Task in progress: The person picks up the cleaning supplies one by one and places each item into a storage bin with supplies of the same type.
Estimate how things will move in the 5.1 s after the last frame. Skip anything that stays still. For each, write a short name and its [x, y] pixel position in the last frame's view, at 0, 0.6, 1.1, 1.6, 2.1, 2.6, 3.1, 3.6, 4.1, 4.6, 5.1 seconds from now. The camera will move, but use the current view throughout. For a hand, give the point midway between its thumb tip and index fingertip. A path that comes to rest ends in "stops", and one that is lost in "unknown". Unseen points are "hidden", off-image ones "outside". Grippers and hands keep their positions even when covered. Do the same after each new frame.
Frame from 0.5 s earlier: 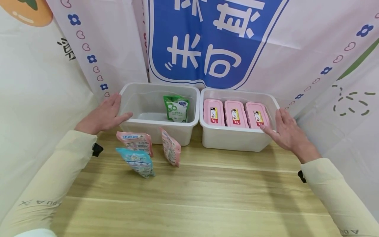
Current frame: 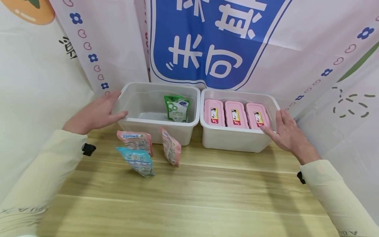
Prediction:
pink refill pouch: [137, 142] [137, 142] [137, 142] [137, 142] [137, 142] [137, 142] [138, 142] [138, 142] [137, 141] [135, 140] [133, 134]
left hand: [123, 102] [117, 105] [119, 117] [121, 128] [121, 133] [124, 137] [125, 138] [126, 138] [126, 136] [122, 132] [118, 123]

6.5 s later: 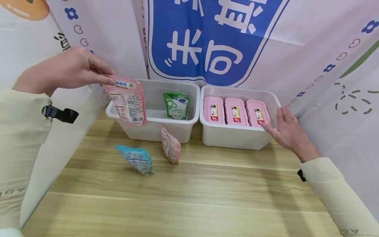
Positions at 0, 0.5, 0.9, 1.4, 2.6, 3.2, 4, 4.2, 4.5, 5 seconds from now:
pink refill pouch: [127, 101] [134, 90] [138, 84] [142, 85] [147, 96] [146, 99] [150, 103] stops
left hand: [109, 81] [115, 69] [120, 65] [129, 68] [135, 83] [136, 86] [140, 91] [141, 93] [140, 94] [138, 93]

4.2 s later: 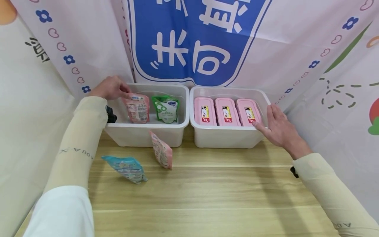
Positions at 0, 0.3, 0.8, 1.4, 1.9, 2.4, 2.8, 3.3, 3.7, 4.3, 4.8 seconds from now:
left hand: [127, 97] [127, 98] [124, 98] [113, 97] [111, 111] [108, 128] [111, 145] [113, 160] [116, 163] stops

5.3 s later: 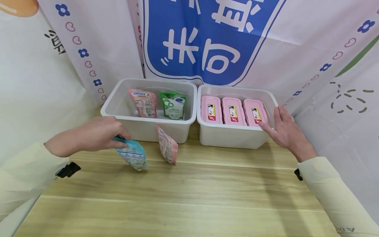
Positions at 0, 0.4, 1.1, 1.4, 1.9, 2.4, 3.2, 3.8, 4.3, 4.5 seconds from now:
blue refill pouch: [132, 153] [130, 147] [125, 134] [122, 126] [120, 114] [119, 102] [123, 90] [128, 91] [132, 96] [133, 98]
left hand: [123, 150] [121, 143] [114, 127] [112, 119] [107, 104] [106, 89] [110, 76] [117, 77] [124, 85] [126, 88]

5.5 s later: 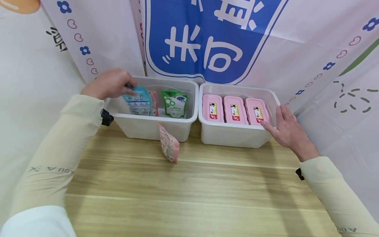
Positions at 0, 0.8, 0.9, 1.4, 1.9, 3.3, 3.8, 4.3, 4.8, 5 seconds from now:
left hand: [132, 95] [135, 102] [135, 102] [136, 104] [136, 104] [136, 104] [150, 118] [158, 127] [164, 133] [164, 134]

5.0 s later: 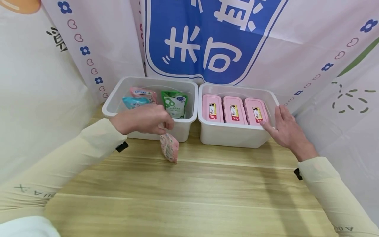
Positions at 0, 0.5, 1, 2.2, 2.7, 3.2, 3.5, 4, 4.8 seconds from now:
pink refill pouch: [169, 145] [169, 146] [168, 146] [154, 136] [149, 121] [148, 97] [150, 93] [157, 94] [167, 105]
left hand: [163, 134] [164, 139] [164, 142] [147, 131] [143, 115] [141, 87] [144, 82] [153, 86] [165, 99]

